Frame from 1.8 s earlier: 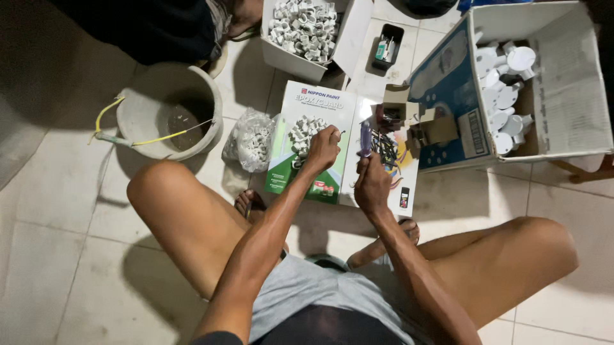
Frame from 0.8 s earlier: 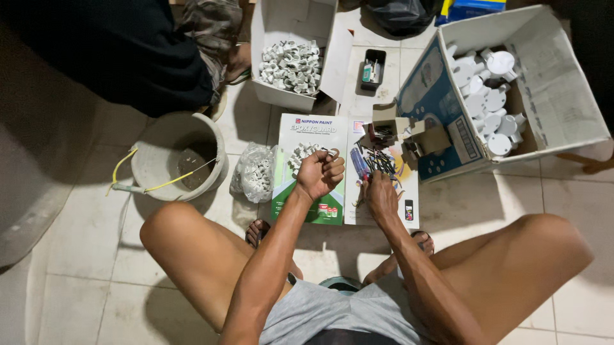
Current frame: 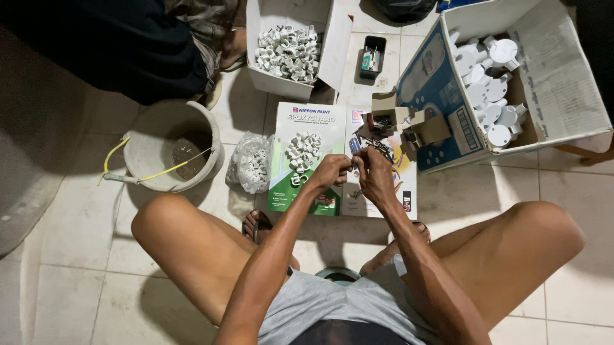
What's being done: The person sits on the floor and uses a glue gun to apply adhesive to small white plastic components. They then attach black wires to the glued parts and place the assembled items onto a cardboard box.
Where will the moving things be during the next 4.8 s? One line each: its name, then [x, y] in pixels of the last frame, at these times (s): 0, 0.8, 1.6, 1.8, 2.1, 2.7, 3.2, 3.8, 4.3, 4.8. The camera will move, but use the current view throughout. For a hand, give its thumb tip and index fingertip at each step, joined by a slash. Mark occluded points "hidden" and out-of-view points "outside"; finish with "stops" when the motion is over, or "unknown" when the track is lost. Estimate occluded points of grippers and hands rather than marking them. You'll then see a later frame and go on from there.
white plastic cable clip: [350, 164] [324, 125] hidden hidden hidden hidden hidden hidden hidden hidden
white plastic cable clip: hidden hidden hidden hidden [312, 148] [324, 153] [336, 152] [345, 153] [344, 159] [342, 154]
black nail: hidden hidden hidden hidden hidden hidden [364, 146] [350, 152] [347, 156] [345, 152]
left hand: [351, 162]/[352, 168] [303, 153]/[306, 155] [307, 155]/[306, 150] [316, 160]/[316, 153] [318, 161]/[317, 159] [325, 142]/[327, 147] [341, 152]/[342, 155] [344, 155]/[346, 159] [345, 162]/[349, 166] [339, 155]/[346, 162]
right hand: [354, 158]/[355, 158] [324, 120]/[318, 132] [370, 161]/[374, 155] [368, 163]/[373, 158] [370, 165]/[375, 161] [370, 164]/[375, 162] [365, 150]/[365, 143] [355, 154]/[351, 151] [348, 159]/[342, 151] [344, 153]/[345, 149]

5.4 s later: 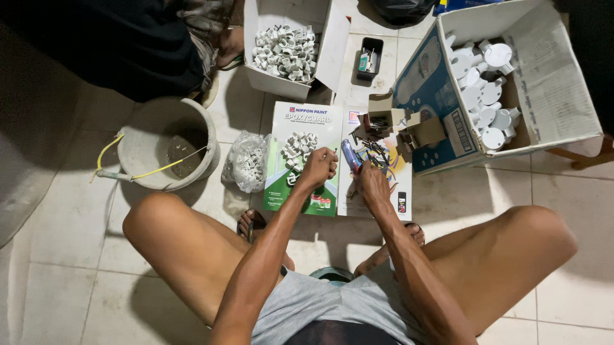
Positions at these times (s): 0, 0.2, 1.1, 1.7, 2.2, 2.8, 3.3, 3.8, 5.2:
blue-handled screwdriver: [353, 161] [352, 152] [336, 154] [342, 154] [341, 152] [335, 157] [336, 156] [354, 147] [349, 156]
white plastic cable clip: [333, 153] [329, 151] [324, 149] [324, 148] [324, 144] [323, 146] [323, 147] [326, 146] [344, 163]
left hand: [333, 154]/[337, 159] [327, 151]/[332, 157] [326, 148]/[331, 154] [322, 148]/[329, 154] [321, 143]/[328, 149] [324, 147]/[328, 150] [323, 148]/[327, 154] [324, 145]/[327, 149] [344, 164]/[345, 165]
right hand: [357, 180]/[364, 174] [359, 168]/[362, 169] [346, 176]/[344, 168] [352, 173]/[349, 169] [350, 173]/[347, 170] [350, 183]/[349, 181] [351, 180]/[351, 181] [359, 169]/[359, 176] [350, 156]/[348, 157]

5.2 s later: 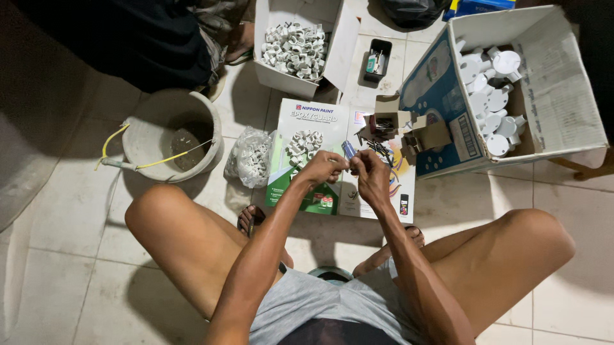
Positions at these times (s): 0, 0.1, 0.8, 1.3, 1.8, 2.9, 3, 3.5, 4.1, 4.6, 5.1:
white plastic cable clip: hidden hidden hidden hidden [326, 156] [328, 148] [333, 148] [344, 156] stops
black nail: hidden hidden hidden hidden hidden hidden [379, 148] [353, 154] [354, 151] [351, 150] [348, 151]
left hand: [348, 165]/[349, 167] [339, 157]/[340, 158] [308, 156]/[308, 153] [324, 167]/[324, 158] [328, 164]/[330, 166] [333, 150]/[327, 140] [335, 149]/[334, 143] [352, 157]/[348, 156] [351, 157]/[349, 162] [348, 153]/[350, 161] [344, 153]/[348, 161]
right hand: [354, 158]/[353, 158] [358, 156]/[357, 157] [325, 75]/[335, 78] [387, 152]/[387, 149] [373, 160]/[377, 156] [386, 155]/[389, 145] [377, 156]/[379, 145] [362, 151]/[360, 148] [361, 149]/[360, 146] [354, 152]/[355, 150] [349, 153]/[352, 155]

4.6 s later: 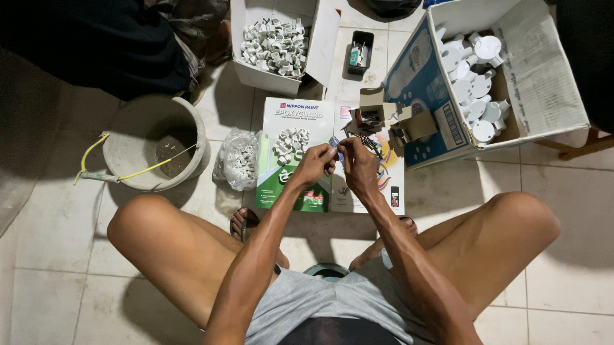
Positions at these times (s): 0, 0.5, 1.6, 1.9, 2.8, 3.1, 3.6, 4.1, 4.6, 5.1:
blue-handled screwdriver: [339, 151] [339, 151] [340, 147] [331, 158] [343, 138] [345, 139] [327, 143] [325, 150] [330, 147] [339, 145]
white plastic cable clip: [334, 150] [332, 150] [321, 148] [318, 146] [317, 142] stops
black nail: [338, 147] [334, 147] [324, 144] [322, 143] [321, 138] [323, 140] [322, 142] [315, 138] [321, 138] [322, 137]
left hand: [335, 149]/[337, 157] [331, 150]/[335, 157] [319, 148]/[323, 156] [317, 145]/[321, 151] [314, 141]/[318, 149] [315, 143]/[320, 150] [318, 143]/[321, 151] [318, 142]/[319, 149] stops
right hand: [340, 148]/[341, 146] [336, 149]/[339, 151] [351, 163]/[354, 161] [346, 175]/[346, 172] [351, 161]/[347, 160] [351, 160]/[346, 158] [337, 170]/[338, 169] [337, 170]/[340, 171] [340, 172]/[345, 175] [342, 165]/[343, 167]

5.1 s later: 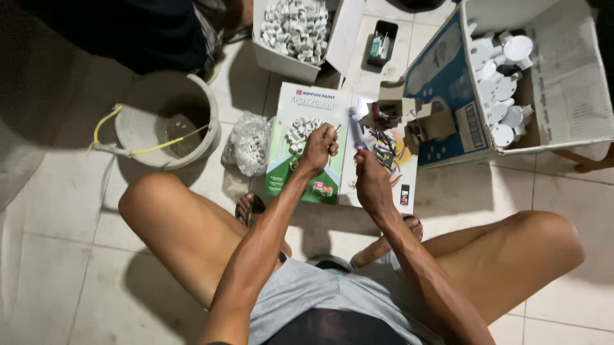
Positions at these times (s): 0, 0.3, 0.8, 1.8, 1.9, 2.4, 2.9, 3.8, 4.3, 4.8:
blue-handled screwdriver: [358, 137] [346, 140] [350, 136] [360, 144] [359, 147] [336, 155] stops
white plastic cable clip: [332, 131] [329, 131] [332, 130] [333, 128] [337, 130] [350, 143] [353, 144] [346, 151] [350, 149] hidden
black nail: [338, 127] [334, 129] [337, 128] [332, 119] [337, 120] [352, 134] hidden hidden hidden hidden
left hand: [332, 128]/[336, 137] [329, 131]/[333, 138] [332, 130]/[335, 140] [330, 123]/[335, 129] [334, 126]/[340, 129] [344, 137]/[353, 143] [352, 137]/[349, 149] [347, 147]/[342, 158] [306, 140]/[305, 141] [306, 149]/[305, 147]
right hand: [358, 158]/[358, 160] [355, 165]/[358, 170] [358, 161]/[360, 165] [363, 161]/[368, 165] [365, 163]/[369, 165] [352, 149]/[354, 124] [355, 148]/[354, 137] [349, 152]/[350, 147] [346, 143]/[348, 142] [325, 36]/[338, 37]

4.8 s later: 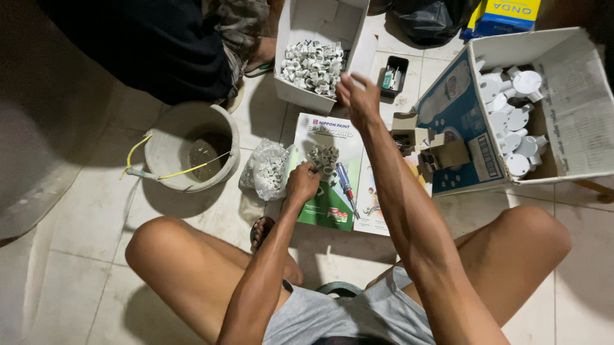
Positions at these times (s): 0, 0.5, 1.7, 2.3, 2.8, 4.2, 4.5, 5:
black nail: hidden hidden hidden hidden [391, 187] [364, 169] stops
left hand: [321, 176]/[320, 174] [334, 183]/[337, 172] [341, 173]/[337, 169] [338, 178]/[330, 169] [357, 164]/[363, 151] [357, 174]/[358, 172] [364, 176]/[363, 175] [362, 171]/[365, 174]
right hand: [342, 74]/[353, 74] [386, 173]/[390, 169] [396, 190]/[398, 186] [399, 181]/[398, 179] [393, 189]/[391, 186] [370, 169]/[368, 166] [372, 169]/[371, 165] [364, 173]/[367, 169]

